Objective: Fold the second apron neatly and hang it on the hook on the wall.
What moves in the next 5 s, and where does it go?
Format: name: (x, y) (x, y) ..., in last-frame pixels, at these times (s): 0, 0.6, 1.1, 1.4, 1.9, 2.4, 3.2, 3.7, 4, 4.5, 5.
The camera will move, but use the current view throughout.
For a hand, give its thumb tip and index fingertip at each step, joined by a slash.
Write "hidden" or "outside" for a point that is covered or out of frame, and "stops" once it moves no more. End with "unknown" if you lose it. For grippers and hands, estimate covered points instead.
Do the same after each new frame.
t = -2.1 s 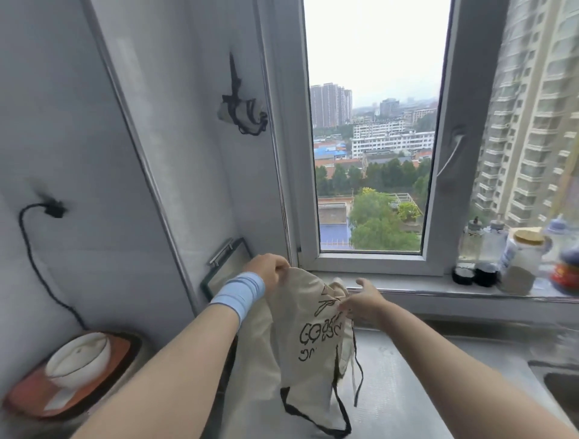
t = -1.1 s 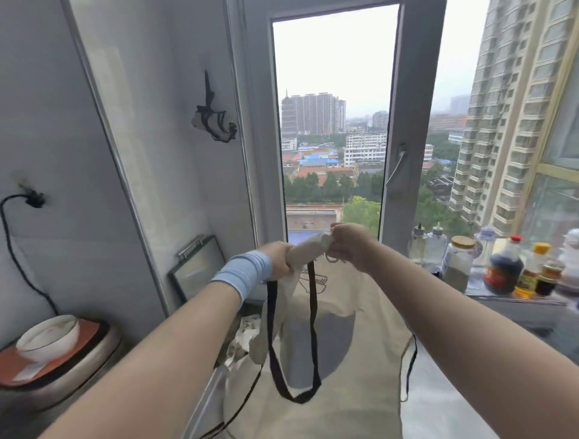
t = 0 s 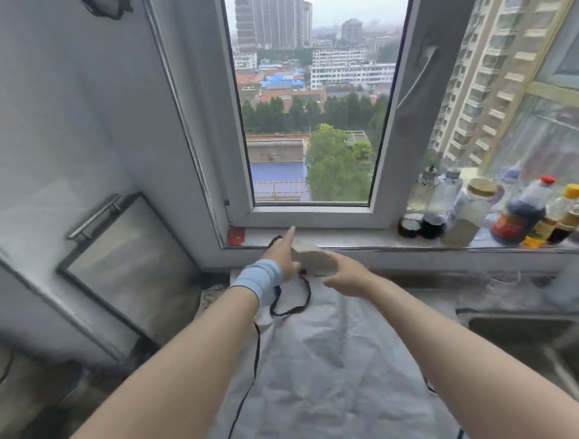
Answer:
beige printed apron with black straps: (330, 362) (316, 380) (362, 376) (365, 379) (366, 382) (364, 401) (408, 407) (374, 414) (359, 393) (345, 368) (345, 343)
left hand: (298, 264)/(294, 227) (292, 390)/(292, 376) (335, 392)/(336, 362) (269, 377)/(269, 363) (281, 414)/(268, 415) (270, 415)/(265, 400) (351, 402)/(354, 383) (320, 403)/(320, 395) (309, 301)/(317, 303) (316, 305)/(316, 296) (306, 262)/(304, 270)
right hand: (329, 283)/(323, 252) (313, 407)/(320, 376) (354, 374)/(358, 348) (325, 404)/(324, 365) (314, 422)/(317, 408) outside/(304, 436) (404, 424)/(398, 367) (369, 375)/(374, 358) (354, 312)/(350, 317) (330, 298)/(329, 297) (336, 268)/(327, 263)

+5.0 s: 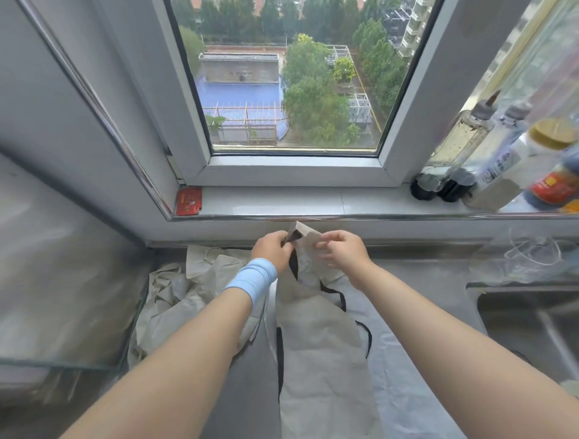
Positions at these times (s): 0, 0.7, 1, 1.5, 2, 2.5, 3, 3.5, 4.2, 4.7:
beige printed apron with black straps: (344, 353) (347, 355) (359, 335) (350, 347) (366, 383) (376, 392) (390, 426) outside outside (336, 427)
left hand: (291, 240)/(288, 251) (279, 227)/(281, 233) (275, 176)/(284, 182) (323, 283)/(329, 279) (334, 377)/(332, 326) outside/(400, 400) outside/(391, 426) outside outside outside
right hand: (332, 248)/(319, 241) (339, 256)/(340, 269) (362, 184)/(352, 177) (356, 306)/(343, 297) (371, 377)/(368, 341) outside/(479, 413) outside outside outside outside

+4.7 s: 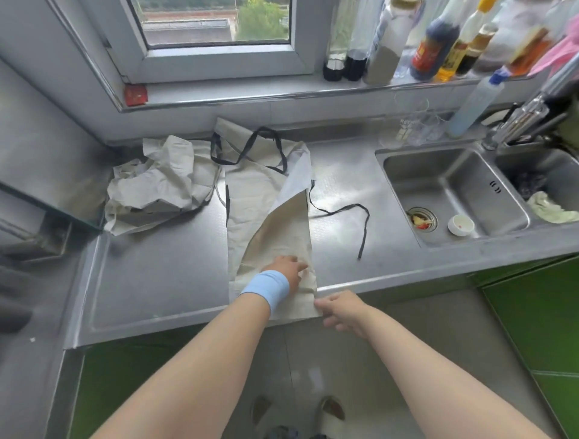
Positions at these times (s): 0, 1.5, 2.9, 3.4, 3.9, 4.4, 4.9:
beige printed apron with black straps: (270, 226) (269, 216) (259, 202) (261, 202) (263, 202) (262, 194) (257, 171)
left hand: (297, 274)/(306, 266) (323, 206)/(328, 196) (210, 146)/(217, 148) (249, 194)/(261, 192) (215, 136)/(210, 130) (227, 137)/(222, 143) (210, 74)/(215, 71)
right hand: (313, 304)/(316, 311) (330, 207)/(329, 208) (264, 155)/(246, 152) (263, 152)/(257, 154) (268, 139)/(261, 132) (271, 115)/(266, 122) (259, 60)/(257, 35)

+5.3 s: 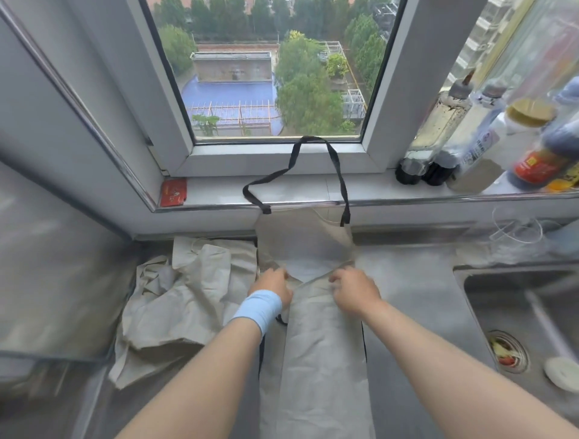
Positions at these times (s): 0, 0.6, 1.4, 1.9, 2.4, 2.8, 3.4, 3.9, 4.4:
beige printed apron with black straps: (314, 330) (313, 353) (318, 398) (317, 424) outside outside (318, 366) (316, 351) (318, 352)
left hand: (290, 289)/(287, 278) (262, 318)/(269, 310) outside outside outside outside (292, 345)/(294, 325) (295, 286)/(300, 279) (304, 304)/(300, 291)
right hand: (340, 288)/(328, 280) (323, 331)/(301, 307) outside outside outside outside (346, 324)/(334, 315) (331, 278)/(328, 281) (352, 287)/(349, 278)

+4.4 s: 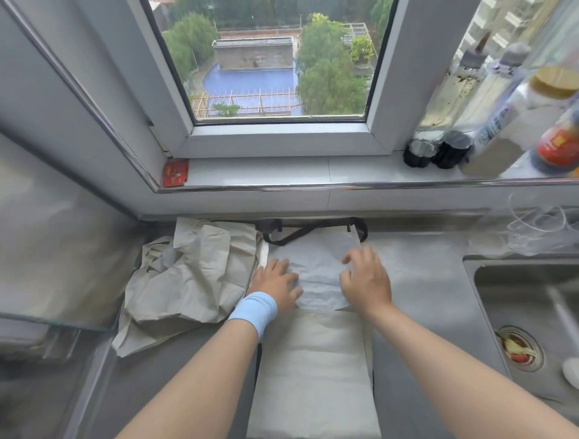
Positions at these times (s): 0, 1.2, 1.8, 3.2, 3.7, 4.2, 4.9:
beige printed apron with black straps: (312, 335) (305, 391) (319, 431) (329, 329) (320, 339) (318, 341) (315, 371)
left hand: (300, 286)/(298, 274) outside outside/(268, 434) (294, 284)/(290, 258) (307, 327)/(303, 288) (302, 379)/(305, 338) (281, 372)/(267, 373)
right hand: (349, 272)/(347, 263) outside/(328, 429) (364, 436)/outside (353, 276)/(363, 272) (333, 320)/(335, 287) (338, 407)/(323, 348) (370, 384)/(373, 383)

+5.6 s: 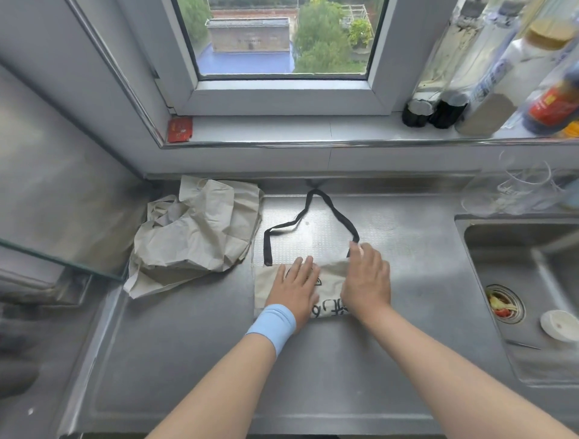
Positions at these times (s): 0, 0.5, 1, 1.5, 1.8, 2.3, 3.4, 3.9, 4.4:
beige printed apron with black straps: (321, 290) (310, 293) (309, 292) (308, 278) (308, 276) (311, 278) (305, 271) stops
left hand: (315, 290)/(316, 262) (284, 292)/(285, 269) (301, 324)/(295, 293) (285, 276)/(276, 274) (283, 276)/(274, 257) (301, 272)/(306, 249) (285, 279)/(277, 281) (283, 259)/(288, 251) (305, 284)/(313, 254)
right hand: (354, 281)/(355, 247) (332, 285)/(332, 256) (325, 318)/(320, 283) (326, 269)/(338, 269) (327, 263)/(344, 257) (313, 275)/(310, 253) (325, 270)/(335, 277) (325, 255)/(339, 254) (315, 269)/(312, 239)

